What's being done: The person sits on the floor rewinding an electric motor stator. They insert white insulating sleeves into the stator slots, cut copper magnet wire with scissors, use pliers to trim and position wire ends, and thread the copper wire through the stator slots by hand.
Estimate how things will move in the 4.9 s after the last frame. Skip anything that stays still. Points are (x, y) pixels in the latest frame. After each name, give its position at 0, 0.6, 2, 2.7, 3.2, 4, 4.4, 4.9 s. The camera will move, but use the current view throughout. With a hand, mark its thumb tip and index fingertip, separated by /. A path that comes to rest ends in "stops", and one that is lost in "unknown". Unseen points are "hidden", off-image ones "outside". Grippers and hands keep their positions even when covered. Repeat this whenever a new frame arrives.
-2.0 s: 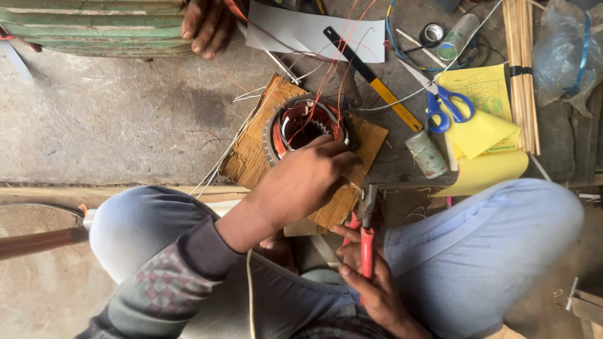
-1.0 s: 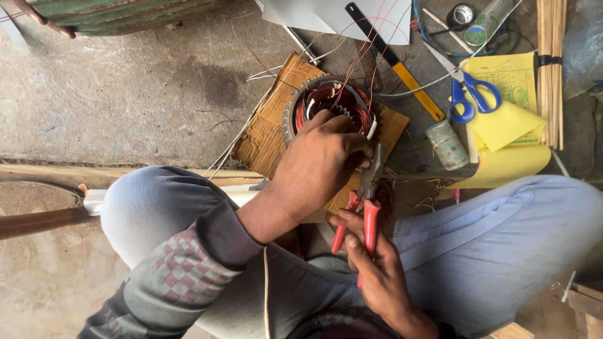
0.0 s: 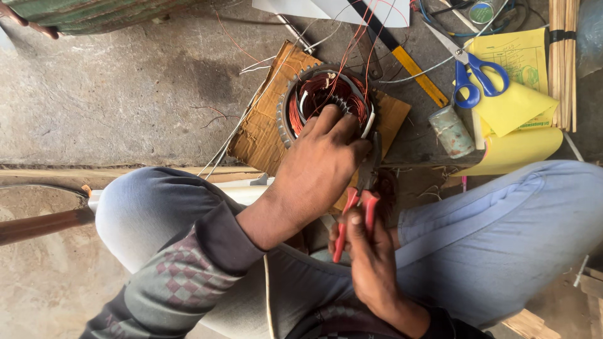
red-handled pliers: (363, 191) (365, 203) (369, 189) (361, 205) (371, 210) (400, 166) (431, 157) (420, 177)
left hand: (350, 163)/(367, 147) (353, 169)/(366, 144) (353, 166)/(367, 148) (351, 162)/(364, 146) (357, 158)/(366, 145) (356, 158)/(364, 147) (352, 155)/(351, 141) (349, 153)/(347, 148)
right hand: (355, 216)/(345, 202) (346, 215)/(341, 204) (368, 220)/(354, 216) (357, 236)/(344, 224) (383, 238)/(362, 222) (400, 190)/(405, 179) (436, 191)/(428, 160) (449, 196)/(434, 179)

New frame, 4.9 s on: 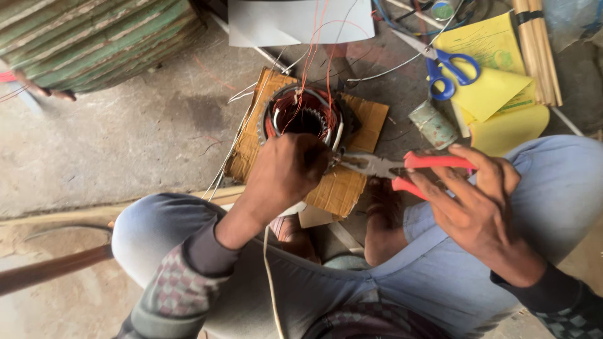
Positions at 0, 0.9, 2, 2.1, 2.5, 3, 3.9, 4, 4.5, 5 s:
red-handled pliers: (400, 169) (394, 184) (404, 173) (405, 174) (402, 169) (412, 190) (387, 188) (389, 193) (399, 167) (388, 170)
left hand: (326, 156)/(325, 152) (328, 156)/(326, 157) (339, 148)/(340, 158) (337, 151)/(339, 160) (340, 151)/(339, 158) (336, 148)/(334, 158) (330, 149)/(334, 152) (331, 148)/(336, 152) (329, 154)/(337, 145) (326, 152)/(338, 146)
right hand: (431, 184)/(413, 169) (417, 207)/(397, 188) (444, 196)/(422, 173) (443, 195)/(420, 171) (442, 191)/(422, 168) (429, 219)/(417, 193) (408, 216)/(398, 199) (403, 225)/(390, 206) (427, 197)/(409, 173) (412, 193)/(398, 170)

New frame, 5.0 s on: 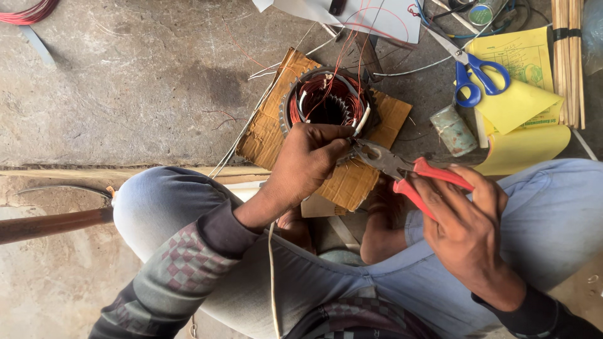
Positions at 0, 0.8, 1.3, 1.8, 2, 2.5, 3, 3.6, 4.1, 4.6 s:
red-handled pliers: (405, 171) (399, 195) (408, 182) (387, 202) (413, 192) (401, 188) (424, 168) (399, 91) (399, 76) (399, 76)
left hand: (345, 145)/(357, 141) (348, 142)/(353, 145) (359, 142)/(348, 155) (355, 143)/(347, 155) (355, 145)/(348, 157) (355, 144)/(349, 154) (361, 144)/(332, 152) (332, 153)/(333, 150) (328, 163)/(341, 131) (331, 150)/(345, 128)
right hand: (425, 198)/(416, 173) (410, 225)/(406, 204) (426, 209)/(421, 186) (396, 236)/(387, 217) (430, 219)/(425, 197) (419, 216)/(417, 198) (416, 194)/(415, 180) (400, 108)/(397, 89) (375, 133)/(355, 120) (370, 129)/(363, 117)

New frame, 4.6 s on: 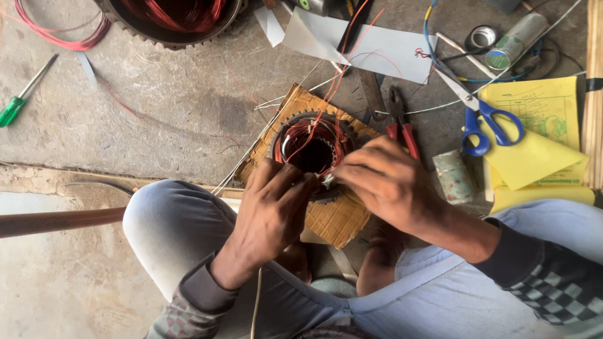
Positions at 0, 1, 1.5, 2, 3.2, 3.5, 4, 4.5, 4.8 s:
left hand: (305, 196)/(319, 178) (325, 196)/(324, 180) (309, 198)/(316, 179) (295, 198)/(289, 180) (299, 182)/(272, 170) (330, 189)/(323, 167) (326, 179)/(319, 175) (324, 170)/(312, 163) (325, 178)/(313, 166)
right hand: (347, 179)/(337, 169) (348, 165)/(346, 158) (348, 177)/(340, 172) (343, 189)/(329, 185) (404, 132)/(410, 120) (350, 167)/(337, 152) (344, 176)/(335, 165) (343, 179)/(345, 170) (347, 177)/(342, 164)

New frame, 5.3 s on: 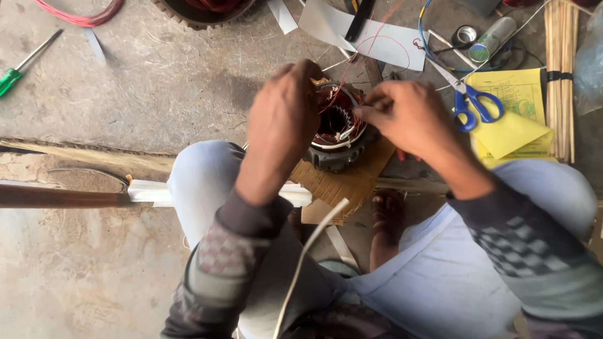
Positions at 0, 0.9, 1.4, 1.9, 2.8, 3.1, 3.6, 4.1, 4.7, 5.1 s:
copper wire lead: (356, 89) (385, 101) (389, 96) (381, 84) (377, 80) (377, 80) (400, 119) (395, 98) (399, 109) (385, 95)
left hand: (322, 97)/(314, 80) (278, 108)/(276, 106) (251, 96)/(250, 97) (286, 106)/(277, 122) (319, 107)/(321, 92) (326, 108)/(325, 95) (293, 101)/(283, 103) (349, 102)/(352, 63) (317, 110)/(315, 92) (328, 106)/(296, 86)
right hand: (362, 115)/(373, 104) (392, 105)/(390, 103) (394, 113)/(395, 111) (389, 99)/(384, 107) (536, 95)/(547, 91) (365, 123)/(369, 117) (385, 138)/(378, 133) (377, 129)/(371, 121) (384, 134)/(381, 123) (379, 124)/(375, 113)

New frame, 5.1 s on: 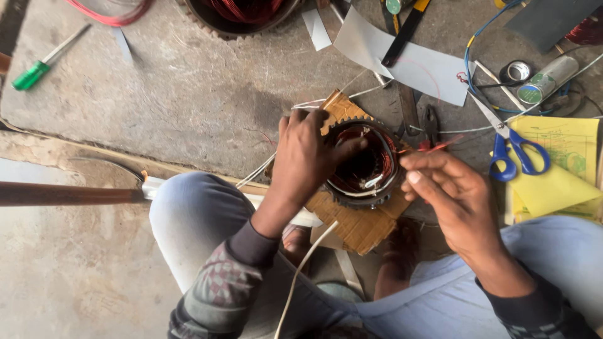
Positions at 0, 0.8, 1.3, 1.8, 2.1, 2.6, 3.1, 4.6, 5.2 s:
copper wire lead: (424, 151) (421, 172) (403, 154) (420, 157) (417, 143) (410, 130) (388, 122) (422, 104) (415, 111)
left hand: (357, 145)/(325, 119) (384, 148)/(374, 99) (360, 107)/(347, 118) (318, 121)/(303, 132) (390, 117)/(392, 82) (382, 116)/(390, 108) (371, 124)/(388, 116) (404, 130)/(411, 116) (405, 139)/(401, 133)
right hand: (412, 175)/(408, 160) (421, 136)/(422, 123) (385, 126)/(369, 122) (412, 111)/(399, 101) (401, 115)/(395, 92) (410, 161)/(397, 152) (393, 137)/(391, 122) (419, 112)/(419, 105) (407, 153)/(413, 146)

